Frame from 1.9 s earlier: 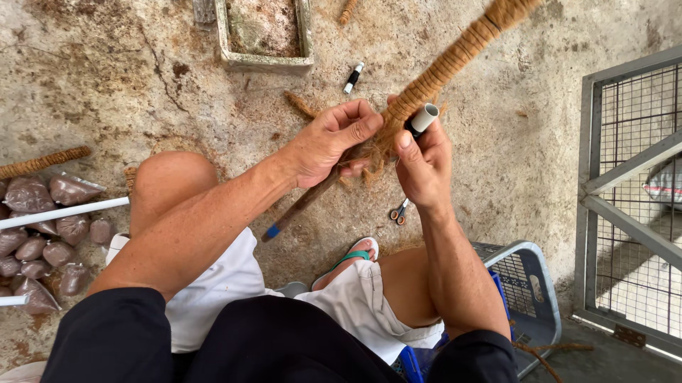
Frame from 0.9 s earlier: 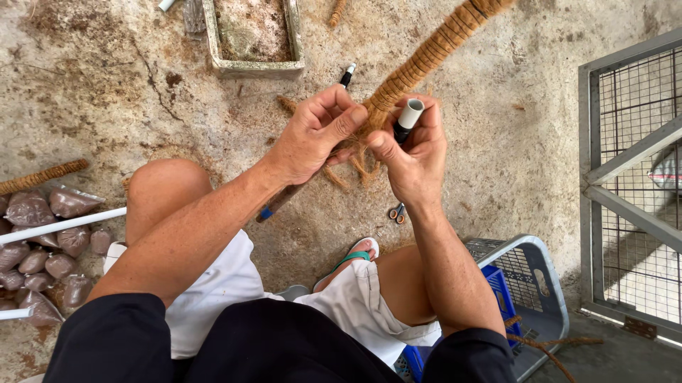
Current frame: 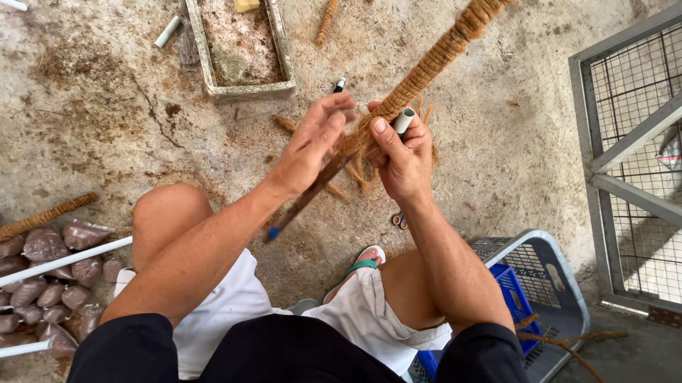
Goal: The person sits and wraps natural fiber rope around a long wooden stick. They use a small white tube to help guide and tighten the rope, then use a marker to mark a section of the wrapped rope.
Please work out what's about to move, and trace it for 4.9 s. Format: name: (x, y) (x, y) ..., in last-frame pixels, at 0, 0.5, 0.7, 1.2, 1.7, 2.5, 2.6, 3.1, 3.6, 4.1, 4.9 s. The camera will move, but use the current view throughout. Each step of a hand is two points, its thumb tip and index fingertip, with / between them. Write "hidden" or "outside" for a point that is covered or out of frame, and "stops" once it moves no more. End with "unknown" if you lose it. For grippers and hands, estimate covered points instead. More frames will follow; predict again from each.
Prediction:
wooden stick wrapped in brown fiber rope: (386, 113) (381, 112) (367, 109) (355, 107) (366, 104) (371, 111) (367, 112) (366, 114) (357, 107) (383, 111) (367, 111)
small white tube wound with black thread: (401, 124) (394, 131) (393, 125) (388, 118) (385, 123) (390, 128) (396, 125) (395, 128) (387, 128) (392, 135) (386, 129)
left hand: (338, 125)/(353, 111) (356, 142)/(362, 138) (352, 137)/(353, 130) (355, 126)/(349, 117) (354, 131)/(349, 113) (344, 125)/(354, 135) (343, 124)/(353, 136) (347, 129)/(364, 128) (355, 126)/(353, 108) (357, 143)/(355, 117) (355, 133)/(356, 131)
right hand: (379, 121)/(375, 109) (371, 129)/(368, 113) (376, 119)/(366, 122) (381, 110)/(363, 121) (365, 118)/(361, 122) (373, 124)/(362, 113) (386, 121)/(368, 109) (393, 123)/(375, 123) (390, 117)/(367, 117) (366, 128)/(363, 115) (387, 117)/(360, 110)

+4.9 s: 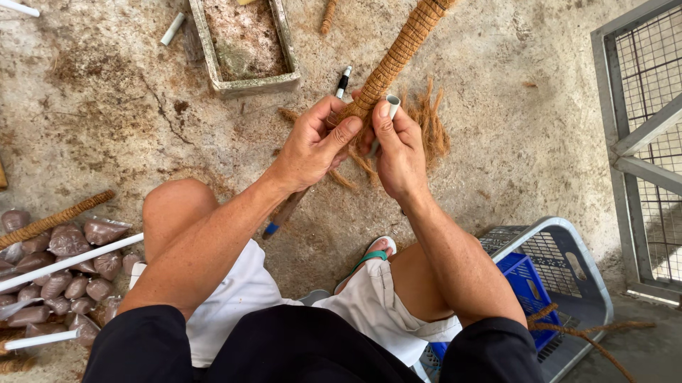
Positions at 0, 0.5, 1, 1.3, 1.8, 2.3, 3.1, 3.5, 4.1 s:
wooden stick wrapped in brown fiber rope: (364, 101) (366, 99) (376, 108) (374, 109) (362, 103) (367, 101) (377, 115) (378, 115) (384, 123)
small white tube wound with black thread: (386, 118) (385, 113) (390, 123) (395, 120) (391, 113) (388, 118) (395, 128) (393, 131) (394, 146)
left hand: (353, 124)/(355, 123) (360, 123)/(346, 120) (347, 121)/(349, 132) (351, 124)/(353, 130) (351, 121)/(362, 107) (359, 121)/(353, 98) (345, 123)/(371, 122) (349, 133)/(367, 126) (350, 143)/(365, 141)
right hand: (385, 106)/(358, 100) (369, 111)/(355, 100) (367, 123)/(358, 110) (387, 115)/(366, 95) (399, 105)/(370, 105) (367, 113)/(367, 113) (370, 134)/(366, 116) (372, 141)/(367, 119) (364, 155)/(368, 131)

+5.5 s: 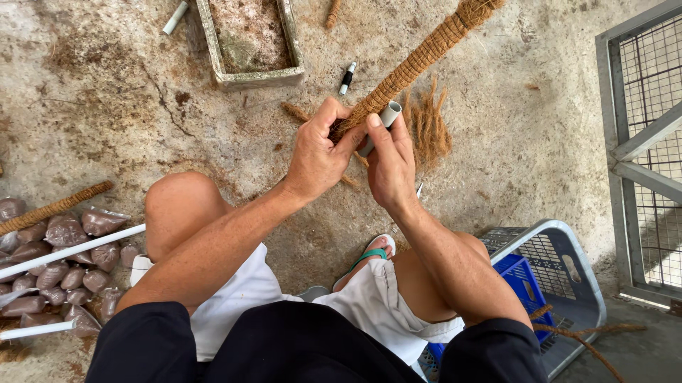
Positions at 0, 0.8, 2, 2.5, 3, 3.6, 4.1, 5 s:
wooden stick wrapped in brown fiber rope: (370, 105) (380, 108) (393, 124) (406, 124) (381, 106) (404, 112) (397, 113) (396, 112)
small white tube wound with black thread: (384, 122) (397, 125) (419, 120) (415, 122) (410, 124) (419, 133) (410, 137) (404, 132)
left hand: (367, 127)/(352, 119) (362, 127)/(360, 127) (371, 146)/(378, 129) (370, 156)/(378, 141) (372, 133)/(364, 107) (348, 114)/(365, 116) (363, 135)/(369, 137) (361, 130)/(363, 126)
right hand: (376, 122)/(370, 119) (381, 127)/(374, 111) (406, 115)/(397, 106) (394, 120)/(396, 120) (399, 124)/(397, 113) (388, 126)/(387, 112) (387, 132)/(381, 113) (378, 129)/(372, 112)

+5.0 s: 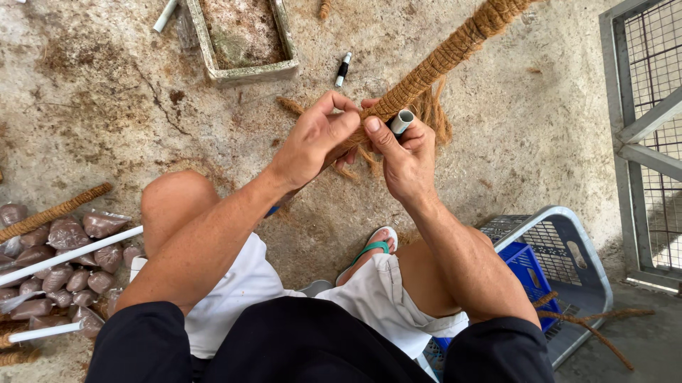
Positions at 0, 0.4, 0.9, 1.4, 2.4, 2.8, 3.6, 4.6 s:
wooden stick wrapped in brown fiber rope: (390, 104) (378, 105) (405, 128) (423, 149) (384, 115) (364, 100) (386, 93) (361, 92)
small white tube wound with black thread: (400, 124) (403, 120) (401, 108) (396, 105) (404, 123) (398, 131) (399, 105) (364, 122)
left hand: (355, 124)/(357, 120) (355, 120)/(362, 120) (368, 145)/(381, 147) (380, 164)/(391, 158) (357, 130)/(360, 76) (351, 116)/(342, 63) (369, 127)/(362, 82) (360, 119)/(349, 77)
right hand: (372, 122)/(367, 106) (400, 110)/(387, 93) (381, 90)/(376, 107) (378, 89)/(372, 114) (425, 90)/(397, 104) (405, 117)/(392, 118) (405, 106)/(407, 86) (360, 157)/(396, 82)

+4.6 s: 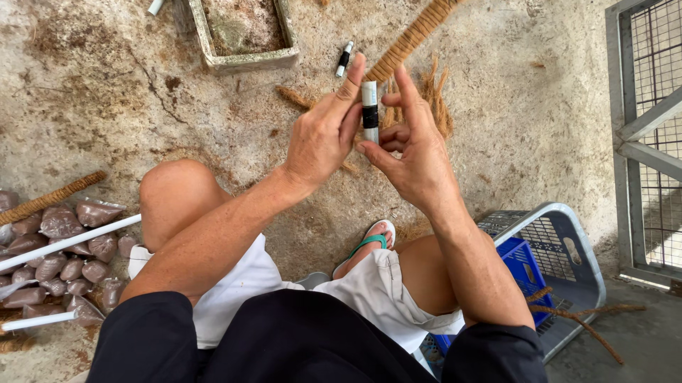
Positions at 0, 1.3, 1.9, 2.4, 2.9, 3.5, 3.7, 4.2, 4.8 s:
wooden stick wrapped in brown fiber rope: (368, 82) (394, 94) (353, 79) (348, 82) (350, 82) (364, 100) stops
small white tube wound with black thread: (370, 114) (393, 94) (367, 110) (407, 124) (461, 144) (403, 140) (402, 141) (402, 149) (380, 169)
left hand: (365, 110)/(356, 65) (368, 127)/(379, 86) (359, 104)/(340, 57) (356, 101)/(335, 46) (350, 92)/(353, 70) (357, 105)/(363, 100) (353, 105)/(349, 97) (364, 115)/(366, 89) (367, 116)/(363, 88)
right hand: (365, 149)/(405, 72) (376, 102)/(395, 69) (362, 146)/(398, 75) (383, 133)/(397, 121) (421, 112)/(441, 136) (379, 114)/(390, 102) (379, 115)/(397, 131) (373, 132)/(389, 165) (360, 143)/(378, 169)

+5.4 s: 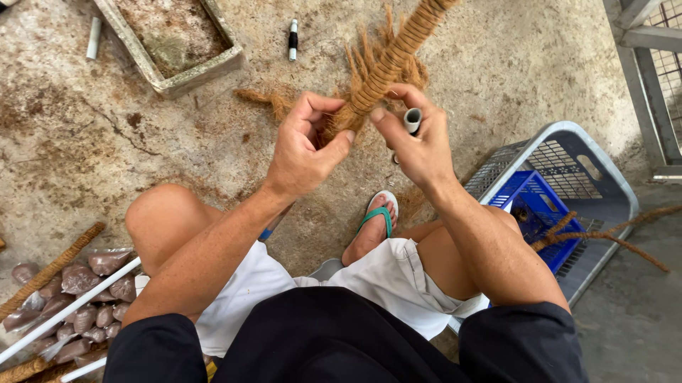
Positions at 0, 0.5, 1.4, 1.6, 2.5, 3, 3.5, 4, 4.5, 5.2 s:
wooden stick wrapped in brown fiber rope: (362, 102) (414, 102) (420, 109) (425, 107) (411, 113) (410, 112) (403, 115) (401, 116) (395, 121) (395, 122)
small white tube wound with black thread: (411, 122) (442, 124) (455, 127) (463, 124) (434, 138) (434, 137) (429, 140) (427, 140) (424, 142) (432, 142)
left hand: (350, 133)/(341, 108) (359, 142)/(363, 109) (346, 129)/(341, 110) (337, 132)/(334, 133) (367, 137)/(365, 125) (370, 155)/(367, 150) (371, 152)/(372, 141) (371, 151)/(370, 140) (373, 152)/(370, 132) (374, 147)/(383, 139)
right hand: (373, 111)/(376, 101) (406, 110)/(400, 115) (420, 108)/(423, 133) (431, 104)/(432, 129) (403, 116)/(405, 135) (403, 116)/(406, 141) (395, 121)/(399, 142) (393, 123)/(394, 139) (389, 126)/(386, 136) (399, 124)/(403, 144)

